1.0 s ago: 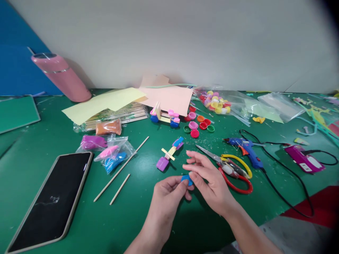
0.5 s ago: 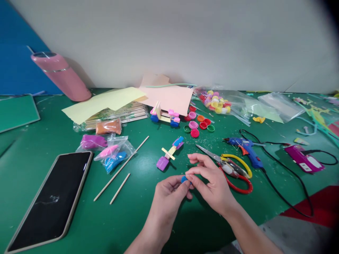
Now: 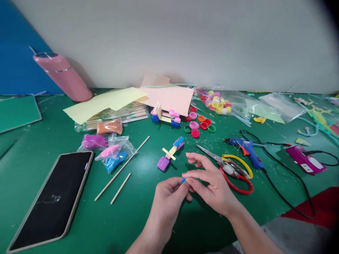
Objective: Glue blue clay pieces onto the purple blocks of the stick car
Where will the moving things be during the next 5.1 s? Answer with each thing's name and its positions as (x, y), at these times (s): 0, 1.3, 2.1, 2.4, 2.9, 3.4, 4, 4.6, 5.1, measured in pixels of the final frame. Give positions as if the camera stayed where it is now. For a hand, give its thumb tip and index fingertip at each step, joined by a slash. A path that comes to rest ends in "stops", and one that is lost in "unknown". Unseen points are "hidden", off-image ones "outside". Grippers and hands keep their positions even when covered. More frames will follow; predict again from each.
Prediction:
small blue clay piece: (184, 181) (186, 180) (187, 178) (188, 176) (185, 176) (186, 180) (183, 172) (183, 176) (183, 177)
left hand: (193, 181)/(195, 192) (193, 183)/(196, 190) (189, 177)/(194, 185) (191, 179)/(194, 180) (189, 176)/(191, 179) (190, 179)/(192, 185) (185, 173)/(190, 183) (185, 174)/(185, 181) (188, 179)/(188, 184)
right hand: (190, 180)/(182, 179) (192, 176)/(183, 171) (197, 171)/(188, 168) (194, 173)/(189, 175) (189, 174)/(183, 172) (190, 174)/(182, 170) (190, 177)/(188, 181) (189, 179)/(188, 181) (190, 176)/(182, 174)

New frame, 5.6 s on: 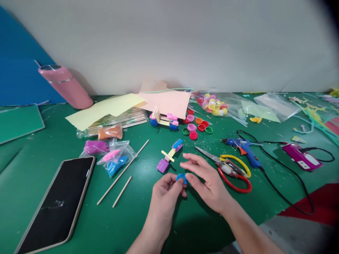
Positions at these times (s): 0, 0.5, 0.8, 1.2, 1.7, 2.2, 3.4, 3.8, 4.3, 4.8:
small blue clay piece: (182, 179) (181, 174) (185, 179) (187, 179) (188, 178) (188, 175) (188, 181) (189, 178) (189, 180) (190, 181)
right hand: (189, 176)/(181, 166) (179, 182)/(174, 171) (183, 188)/(176, 174) (183, 187)/(177, 178) (185, 187)/(181, 176) (188, 183)/(184, 171) (188, 187)/(183, 177) (190, 184)/(185, 174) (188, 187)/(183, 176) (188, 187)/(184, 177)

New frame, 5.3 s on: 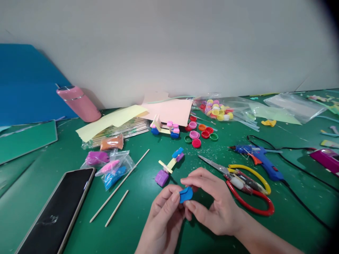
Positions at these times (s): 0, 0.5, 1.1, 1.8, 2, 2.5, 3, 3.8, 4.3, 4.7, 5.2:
small blue clay piece: (186, 195) (183, 194) (182, 196) (180, 197) (181, 198) (181, 198) (183, 195) (183, 192) (180, 193) (179, 195) (184, 205)
left hand: (182, 193)/(185, 196) (184, 195)/(187, 196) (183, 195)/(186, 198) (186, 198)/(190, 204) (186, 199)/(190, 208) (186, 199)/(189, 210) (186, 194)/(191, 197) (182, 189)/(185, 202) (186, 192)/(187, 199) (179, 190)/(183, 198) (188, 199)/(192, 209)
right hand: (189, 205)/(180, 184) (186, 200)/(179, 190) (188, 204)/(179, 189) (188, 196)/(181, 191) (189, 195)/(181, 193) (188, 198)/(178, 196) (189, 194)/(181, 191) (191, 185)/(183, 184) (188, 189)/(185, 194) (188, 191)/(180, 186) (187, 201)/(178, 189)

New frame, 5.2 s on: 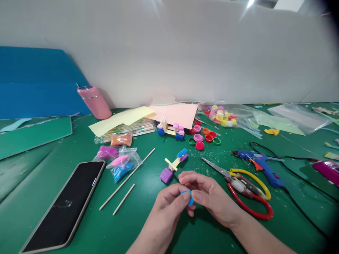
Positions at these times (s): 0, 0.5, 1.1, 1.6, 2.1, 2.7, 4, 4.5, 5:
small blue clay piece: (188, 198) (189, 197) (184, 190) (183, 187) (185, 192) (189, 198) (188, 191) (184, 187) (185, 190)
left hand: (192, 192)/(195, 202) (192, 191)/(195, 202) (186, 186)/(189, 196) (187, 186)/(188, 190) (191, 190)/(192, 192) (194, 193)/(195, 205) (189, 187)/(193, 196) (187, 185)/(188, 197) (189, 187)/(189, 197)
right hand: (191, 194)/(183, 183) (192, 190)/(182, 182) (190, 188)/(181, 180) (190, 192)/(182, 180) (193, 191)/(184, 188) (194, 195)/(183, 194) (186, 205)/(180, 189) (185, 198)/(179, 177) (188, 190)/(181, 176)

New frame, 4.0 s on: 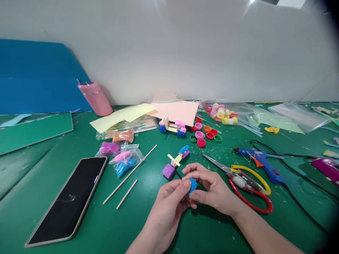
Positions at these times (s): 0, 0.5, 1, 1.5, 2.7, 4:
small blue clay piece: (192, 185) (187, 182) (189, 184) (188, 184) (186, 181) (187, 186)
right hand: (190, 198)/(183, 184) (188, 192)/(182, 172) (192, 185)/(184, 171) (192, 182)/(184, 172) (191, 181)/(181, 175) (194, 190)/(182, 178)

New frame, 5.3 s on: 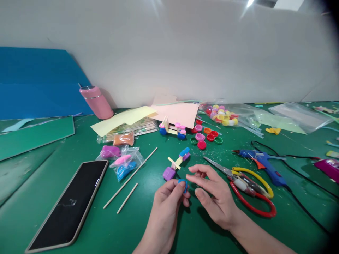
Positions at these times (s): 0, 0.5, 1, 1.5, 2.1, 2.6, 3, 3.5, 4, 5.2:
small blue clay piece: (184, 186) (187, 187) (191, 192) (194, 196) (192, 192) (190, 192) (188, 191) (189, 191) (193, 196) (193, 190)
left hand: (187, 181)/(187, 190) (189, 184)/(190, 194) (196, 190)/(196, 198) (199, 195)/(203, 197) (196, 190)/(197, 197) (195, 190)/(198, 198) (192, 188)/(195, 193) (193, 187)/(195, 194) (199, 193)/(200, 201) (194, 187)/(196, 198)
right hand: (197, 193)/(185, 181) (198, 190)/(186, 180) (199, 192)/(185, 184) (197, 213)/(186, 195) (194, 206)/(187, 190) (196, 202)/(186, 186) (201, 188)/(189, 186) (201, 188)/(189, 186) (202, 189)/(189, 192) (190, 203)/(184, 184)

